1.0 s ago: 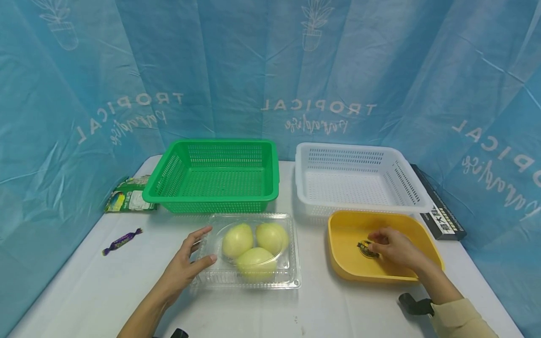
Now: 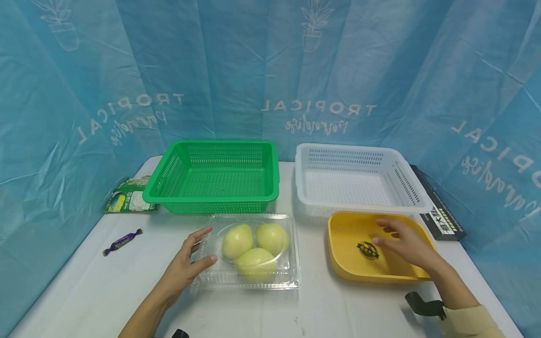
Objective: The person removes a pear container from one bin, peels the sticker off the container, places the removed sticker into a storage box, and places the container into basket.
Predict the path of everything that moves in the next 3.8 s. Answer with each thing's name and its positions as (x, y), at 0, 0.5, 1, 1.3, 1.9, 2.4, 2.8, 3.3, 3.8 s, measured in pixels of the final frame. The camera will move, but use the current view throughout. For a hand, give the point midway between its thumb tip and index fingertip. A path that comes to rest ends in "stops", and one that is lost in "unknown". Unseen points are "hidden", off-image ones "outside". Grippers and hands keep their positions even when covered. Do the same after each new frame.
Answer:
right hand: (368, 229) (377, 223) (387, 211) (393, 200) (402, 189) (406, 187) (407, 190) (405, 193) (402, 193)

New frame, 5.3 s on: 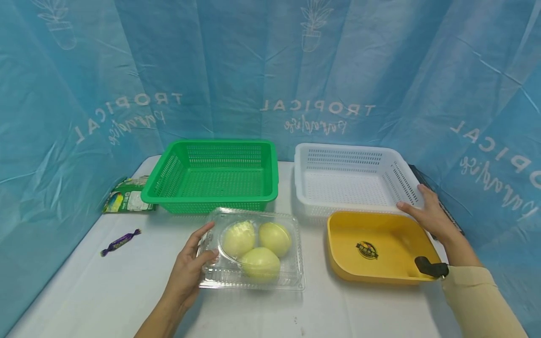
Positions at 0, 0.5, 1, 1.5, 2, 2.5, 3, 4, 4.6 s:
clear plastic container of three pears: (254, 248) (253, 244) (257, 234) (273, 217) (287, 206) (299, 193) (313, 185) (332, 169) (340, 169)
left hand: (211, 237) (208, 232) (208, 220) (221, 205) (238, 192) (252, 180) (267, 169) (289, 153) (302, 150)

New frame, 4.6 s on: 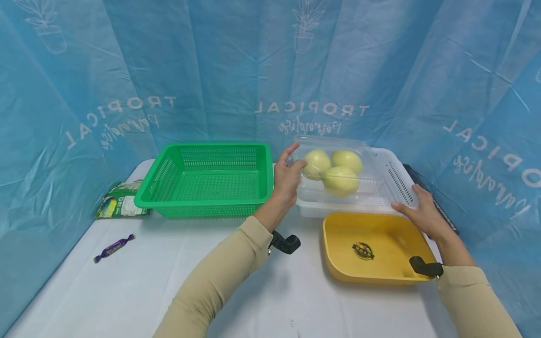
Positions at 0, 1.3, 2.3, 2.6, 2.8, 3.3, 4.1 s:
clear plastic container of three pears: (335, 170) (344, 174) (339, 182) (338, 183) (338, 183) (341, 185) (344, 186)
left hand: (296, 152) (309, 158) (309, 163) (309, 163) (310, 163) (313, 168) (316, 174)

